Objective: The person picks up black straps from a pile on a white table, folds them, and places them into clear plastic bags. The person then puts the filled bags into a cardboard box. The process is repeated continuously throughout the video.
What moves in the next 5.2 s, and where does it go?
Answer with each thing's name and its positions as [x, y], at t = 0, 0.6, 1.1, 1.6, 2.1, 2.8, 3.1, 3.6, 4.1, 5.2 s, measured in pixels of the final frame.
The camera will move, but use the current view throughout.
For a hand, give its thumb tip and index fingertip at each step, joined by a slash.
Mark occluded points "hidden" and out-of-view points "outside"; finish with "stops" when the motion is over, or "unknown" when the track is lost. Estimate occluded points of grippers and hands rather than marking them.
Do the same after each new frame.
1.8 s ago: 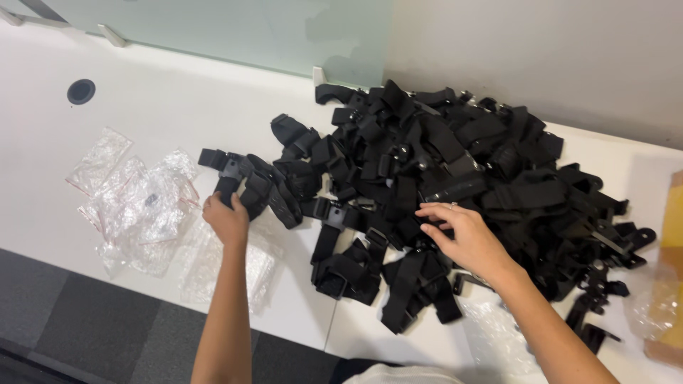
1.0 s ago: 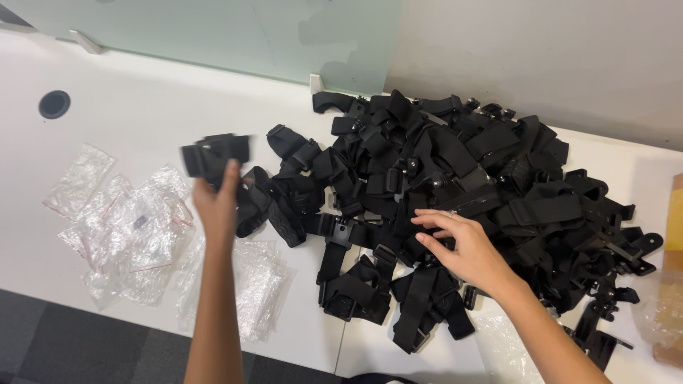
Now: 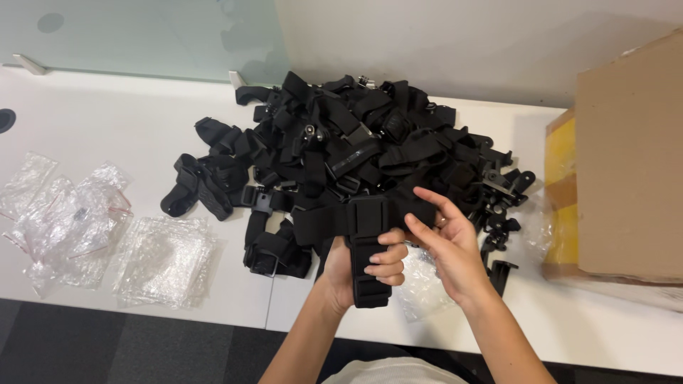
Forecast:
black head strap with mount: [366, 226] [400, 236] [404, 227] [405, 226] [442, 260] [506, 247] [508, 249] [487, 256] [455, 275] [424, 261]
clear zip bag: [424, 288] [424, 288] [424, 288] [424, 288] [424, 288] [432, 265] [435, 268] [444, 266] [436, 277] [422, 267]
left hand: [367, 214]/[376, 241] [370, 215]/[393, 202] [391, 213]/[394, 195] [404, 219]/[398, 192] [439, 284]/[461, 262] [465, 315]/[434, 237] [467, 305]/[440, 230] [460, 296]/[439, 230] [447, 305]/[441, 239] [412, 271]/[410, 250]
right hand: [412, 219]/[416, 191] [438, 224]/[444, 203] [411, 244]/[413, 219] [417, 245]/[410, 231] [469, 229]/[442, 246] [537, 237]/[512, 236] [539, 239]/[514, 237] [510, 244]/[496, 246] [447, 266]/[456, 268] [432, 269]/[436, 244]

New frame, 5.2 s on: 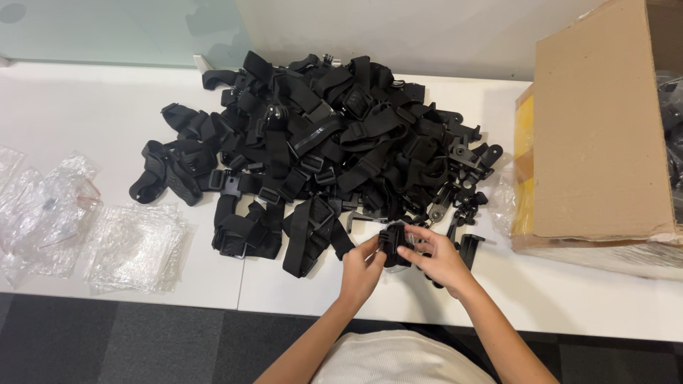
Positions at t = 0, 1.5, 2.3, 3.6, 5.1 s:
black head strap with mount: [394, 244] [388, 258] [369, 247] [388, 250] [385, 252]
clear zip bag: [394, 251] [388, 259] [375, 251] [388, 250] [387, 249]
left hand: [381, 254]/[380, 234] [373, 257]/[368, 253] [352, 246]/[351, 240] [360, 246]/[360, 241] [371, 243]/[368, 239]
right hand: [400, 251]/[405, 227] [403, 252]/[397, 243] [412, 274]/[408, 265] [424, 248]/[421, 234] [410, 245]/[411, 241]

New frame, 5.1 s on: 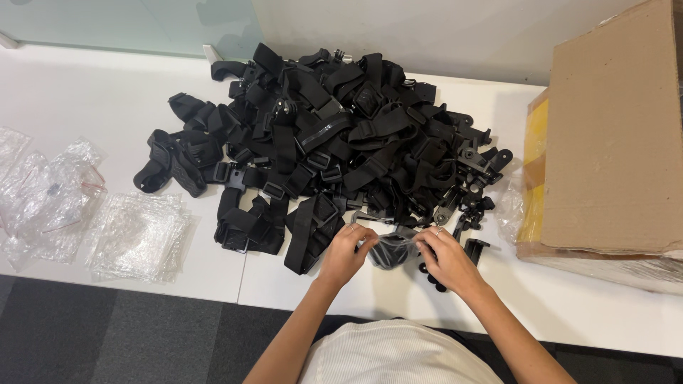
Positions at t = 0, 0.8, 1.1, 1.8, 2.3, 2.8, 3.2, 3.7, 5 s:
black head strap with mount: [391, 252] [391, 254] [392, 254] [392, 257] [399, 246] [424, 239] [510, 227] [642, 196] outside
clear zip bag: [393, 249] [392, 250] [392, 252] [392, 256] [399, 243] [425, 236] [517, 222] [670, 184] outside
left hand: [377, 242]/[373, 237] [383, 244]/[380, 243] [389, 247]/[385, 242] [388, 248]/[388, 247] [392, 244]/[383, 236] [409, 234]/[382, 228] [504, 205]/[486, 201] outside/[653, 115] [400, 151]/[393, 160]
right hand: [416, 245]/[417, 241] [403, 248]/[406, 244] [402, 249]/[404, 242] [399, 251]/[400, 246] [408, 245]/[426, 241] [436, 240]/[475, 230] [557, 214]/[587, 213] [669, 222]/[667, 167] outside

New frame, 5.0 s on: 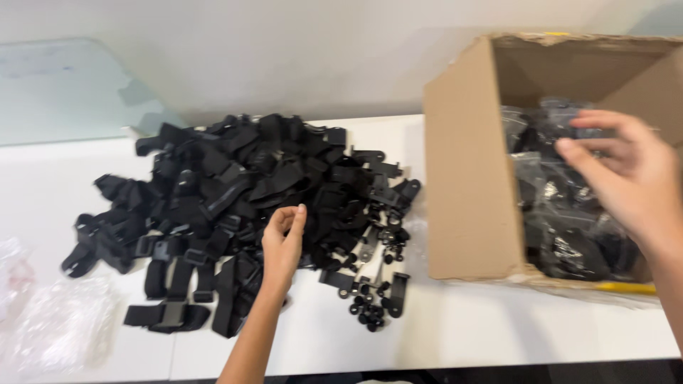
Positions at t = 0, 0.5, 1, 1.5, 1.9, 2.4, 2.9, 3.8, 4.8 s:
black head strap with grip pattern: [96, 244] [96, 244] [112, 244] [116, 245] [101, 247] [191, 276] [237, 296] [240, 298] [111, 249]
left hand: [301, 207]/[303, 213] [178, 242]/[185, 238] [148, 249]/[119, 256] [130, 246]/[123, 247] [88, 262]/[102, 245] [177, 282]/[196, 266] [239, 305]/[246, 279] [253, 305]/[251, 275] [124, 248]/[108, 242]
right hand: [565, 152]/[577, 129] [300, 213]/[299, 199] [198, 233]/[205, 215] [210, 235]/[218, 218] [200, 247]/[209, 235] [227, 262]/[228, 262] [290, 259]/[280, 280] [261, 290]/[268, 273] [197, 235]/[198, 225]

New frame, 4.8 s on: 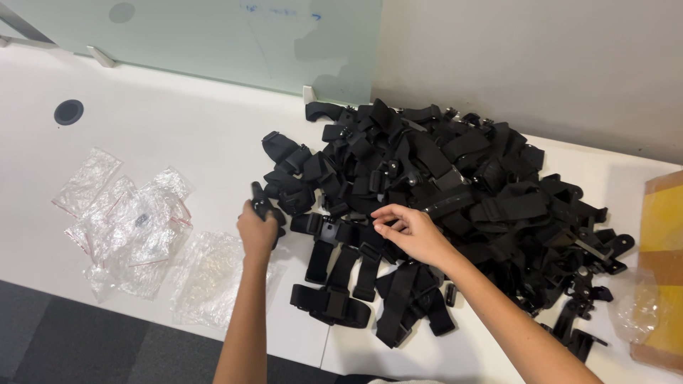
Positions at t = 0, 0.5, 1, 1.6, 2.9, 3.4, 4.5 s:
black head strap with grip pattern: [266, 213] [247, 221] stops
black head strap with mount: [290, 192] [288, 188] [377, 231] [502, 306] [486, 336] [495, 359] [495, 359]
clear zip bag: hidden hidden hidden hidden hidden [228, 269] [416, 284]
left hand: [269, 213]/[252, 202] [308, 200]/[288, 198] [373, 208]/[362, 211] [423, 272]/[441, 273] [385, 321]/[384, 308] [246, 294]/[238, 288] [380, 296]/[366, 278]
right hand: [378, 228]/[374, 216] [374, 229]/[371, 219] [376, 264]/[392, 209] [529, 298]/[503, 276] [494, 331]/[492, 313] [479, 315]/[489, 286] [470, 295]/[451, 286]

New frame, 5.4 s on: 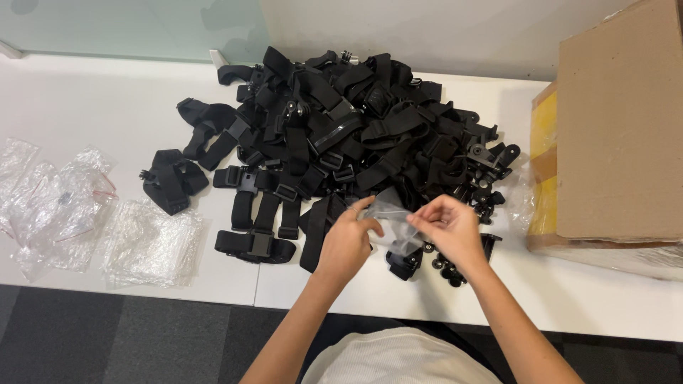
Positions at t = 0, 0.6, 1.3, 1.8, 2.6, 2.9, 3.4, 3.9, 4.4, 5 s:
black head strap with mount: [403, 262] [403, 259] [433, 224] [423, 244] [409, 238] [405, 248] stops
clear zip bag: [388, 222] [374, 242] [399, 234] [386, 219] [415, 237] [404, 246] stops
left hand: [362, 234]/[376, 231] [357, 233]/[368, 224] [379, 241]/[397, 212] [400, 253]/[416, 218] [396, 247]/[404, 220] [392, 241]/[388, 228] [383, 248]/[382, 245] [379, 239]/[369, 227] [386, 243]/[383, 232] [390, 241]/[387, 239]
right hand: [411, 218]/[421, 216] [399, 278]/[418, 244] [449, 242]/[429, 213] [413, 261]/[423, 230] [421, 250]/[432, 245] [421, 262]/[428, 255] [441, 253]/[434, 245] [440, 250]/[435, 238] [432, 247]/[434, 244] [424, 246]/[423, 240]

